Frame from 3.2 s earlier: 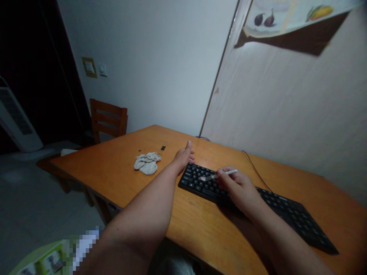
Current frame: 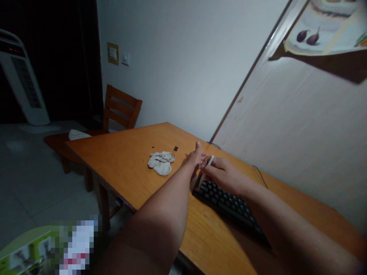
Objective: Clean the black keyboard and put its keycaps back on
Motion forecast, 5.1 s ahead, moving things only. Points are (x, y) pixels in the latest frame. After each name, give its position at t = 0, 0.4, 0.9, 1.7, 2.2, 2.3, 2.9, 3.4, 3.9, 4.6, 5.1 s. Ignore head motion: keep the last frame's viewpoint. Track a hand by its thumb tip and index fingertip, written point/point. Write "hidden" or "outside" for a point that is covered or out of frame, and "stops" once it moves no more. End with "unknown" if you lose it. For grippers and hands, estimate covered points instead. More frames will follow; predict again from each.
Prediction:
small white-handled brush: (206, 170) (210, 165) (210, 167) (219, 163) (221, 167) (220, 169) (220, 176) (222, 180) (219, 184) (240, 194) (229, 169)
right hand: (202, 168)/(203, 178) (208, 161)/(209, 168) (207, 163)/(209, 171) (218, 160)/(217, 165) (220, 164)/(220, 170) (219, 165)/(218, 172) (219, 172)/(219, 179) (218, 175)/(220, 185) (215, 176)/(217, 186) (236, 185)/(239, 194) (227, 168)/(225, 173)

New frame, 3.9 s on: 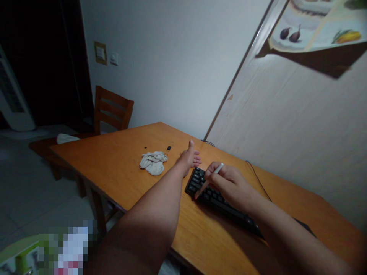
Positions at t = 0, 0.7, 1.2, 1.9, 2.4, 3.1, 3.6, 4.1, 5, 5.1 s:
small white-handled brush: (209, 180) (230, 189) (220, 166) (218, 177) (222, 188) (224, 169) (220, 175) (223, 182) (234, 171) (230, 170)
right hand: (206, 173)/(208, 183) (226, 180)/(230, 189) (218, 164)/(216, 170) (215, 177)/(215, 182) (220, 189)/(221, 195) (223, 168)/(222, 173) (218, 174)/(218, 179) (220, 181)/(221, 187) (233, 168)/(232, 173) (229, 168)/(228, 173)

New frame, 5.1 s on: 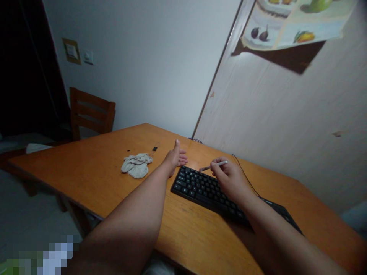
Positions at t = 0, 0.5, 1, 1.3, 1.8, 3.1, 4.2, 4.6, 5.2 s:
small white-handled brush: (213, 166) (209, 172) (210, 178) (212, 182) (224, 170) (216, 182) (223, 172) (222, 179) (227, 187)
right hand: (212, 164)/(212, 168) (207, 171)/(206, 176) (208, 177)/(209, 184) (209, 181)/(210, 189) (223, 166)/(222, 171) (215, 181)/(216, 188) (222, 170)/(221, 175) (221, 177)/(219, 184) (226, 182)/(226, 192)

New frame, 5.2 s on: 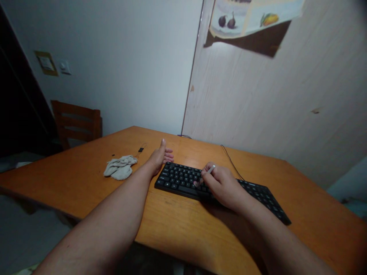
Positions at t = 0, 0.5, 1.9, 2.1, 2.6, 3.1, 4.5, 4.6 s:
small white-handled brush: (205, 176) (215, 161) (207, 170) (206, 174) (215, 168) (209, 168) (219, 170) (223, 164)
right hand: (204, 172)/(204, 181) (213, 160)/(214, 162) (204, 168)/(205, 177) (204, 170)/(206, 179) (212, 162)/(213, 169) (206, 166)/(205, 172) (217, 162)/(217, 171) (220, 158)/(219, 166)

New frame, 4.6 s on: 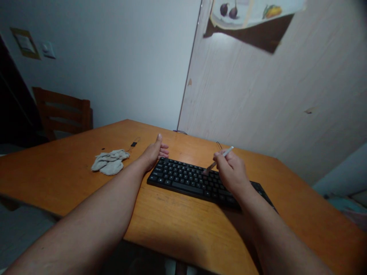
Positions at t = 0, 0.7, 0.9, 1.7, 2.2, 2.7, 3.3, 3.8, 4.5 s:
small white-handled brush: (218, 160) (209, 165) (209, 166) (210, 172) (216, 158) (212, 165) (213, 168) (215, 173) (218, 161)
right hand: (216, 154)/(214, 162) (206, 161)/(208, 170) (207, 162)/(208, 171) (207, 168)/(210, 177) (214, 155)/(212, 162) (210, 160)/(213, 170) (211, 164)/(213, 172) (212, 168)/(215, 176) (214, 158)/(216, 167)

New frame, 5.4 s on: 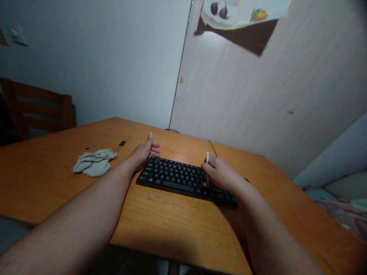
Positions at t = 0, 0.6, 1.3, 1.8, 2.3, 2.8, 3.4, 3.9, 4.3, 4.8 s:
small white-handled brush: (206, 169) (216, 157) (211, 162) (211, 169) (211, 164) (223, 152) (229, 165) (222, 168) (225, 172) (228, 174)
right hand: (204, 165)/(208, 174) (215, 151)/(214, 159) (209, 161)/(210, 168) (209, 165)/(211, 172) (209, 156)/(210, 164) (221, 148)/(220, 153) (229, 162)/(227, 166) (221, 167)/(219, 173) (223, 170)/(222, 176) (225, 171)/(224, 180)

